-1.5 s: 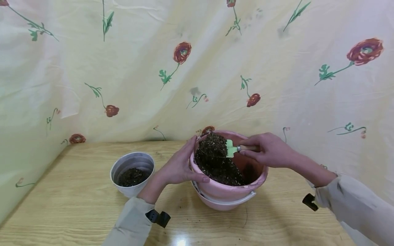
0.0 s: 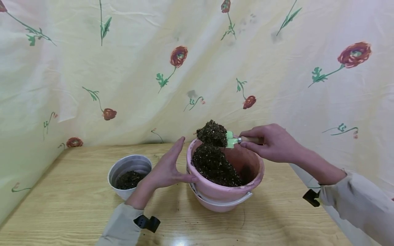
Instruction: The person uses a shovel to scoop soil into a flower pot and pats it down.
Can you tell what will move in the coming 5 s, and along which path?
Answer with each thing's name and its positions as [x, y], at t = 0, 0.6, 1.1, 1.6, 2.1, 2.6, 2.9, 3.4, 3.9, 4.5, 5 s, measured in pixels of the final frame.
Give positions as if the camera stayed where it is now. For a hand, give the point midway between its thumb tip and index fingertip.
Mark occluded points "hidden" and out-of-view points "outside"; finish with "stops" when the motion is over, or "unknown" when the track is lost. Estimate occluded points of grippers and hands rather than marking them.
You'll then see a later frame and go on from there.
small green shovel with wooden handle: [229, 140] [224, 141] [207, 141] [191, 137] [177, 136] [163, 140] [157, 141] [153, 149] [148, 159] [146, 165] [144, 164]
right hand: [246, 143] [241, 143] [222, 141] [210, 140] [199, 139] [185, 142] [179, 143] [169, 149] [169, 156] [168, 155] [163, 154]

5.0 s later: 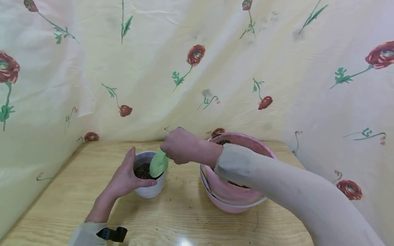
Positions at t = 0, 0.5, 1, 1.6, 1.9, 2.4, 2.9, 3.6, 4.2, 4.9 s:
small green shovel with wooden handle: [160, 161] [171, 156] [189, 151] [218, 146] [238, 148] [258, 157] [267, 169] [255, 177] [242, 179] [239, 172]
right hand: [179, 153] [194, 148] [216, 146] [243, 145] [263, 151] [285, 160] [297, 163] [275, 177] [259, 179] [254, 174]

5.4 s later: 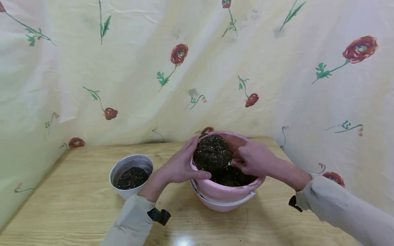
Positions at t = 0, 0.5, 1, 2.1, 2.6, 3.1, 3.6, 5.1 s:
small green shovel with wooden handle: [227, 163] [226, 161] [224, 157] [230, 152] [232, 149] [232, 145] [232, 141] [210, 139]
right hand: [243, 165] [237, 163] [237, 162] [244, 155] [246, 152] [245, 145] [246, 144] [224, 140]

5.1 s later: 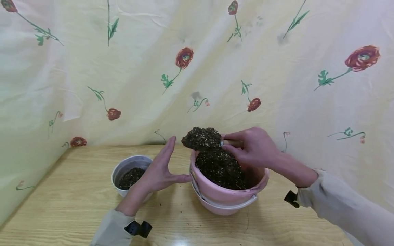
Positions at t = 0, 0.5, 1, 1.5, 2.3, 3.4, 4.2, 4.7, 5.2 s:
small green shovel with wooden handle: [215, 142] [207, 141] [199, 140] [188, 138] [171, 138] [153, 146] [151, 164] [149, 164] [149, 161]
left hand: [189, 156] [180, 156] [171, 156] [164, 158] unknown
right hand: [229, 143] [221, 144] [212, 141] [207, 143] [185, 140] [172, 150] [171, 157] [172, 155] [174, 150]

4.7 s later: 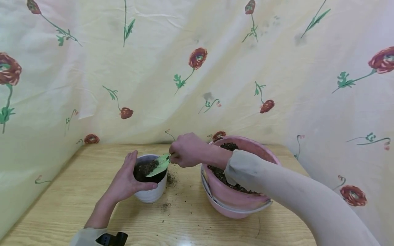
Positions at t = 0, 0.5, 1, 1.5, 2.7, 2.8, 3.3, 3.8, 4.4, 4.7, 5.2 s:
small green shovel with wooden handle: [161, 164] [162, 161] [169, 156] [184, 148] [243, 145] [246, 146] [259, 149] [266, 151] [257, 152] [251, 151] [240, 155]
right hand: [185, 156] [187, 151] [196, 147] [209, 146] [267, 148] [270, 148] [282, 151] [292, 153] [279, 150] [270, 146] [252, 150]

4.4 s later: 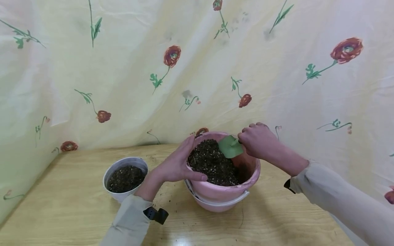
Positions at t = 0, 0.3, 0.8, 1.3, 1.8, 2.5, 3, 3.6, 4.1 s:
small green shovel with wooden handle: [233, 146] [228, 145] [219, 150] [218, 153] [225, 159] [223, 162] [220, 161] [221, 159] [224, 157]
right hand: [253, 142] [245, 139] [229, 144] [228, 151] [233, 157] [233, 161] [234, 160] [231, 158] [235, 156]

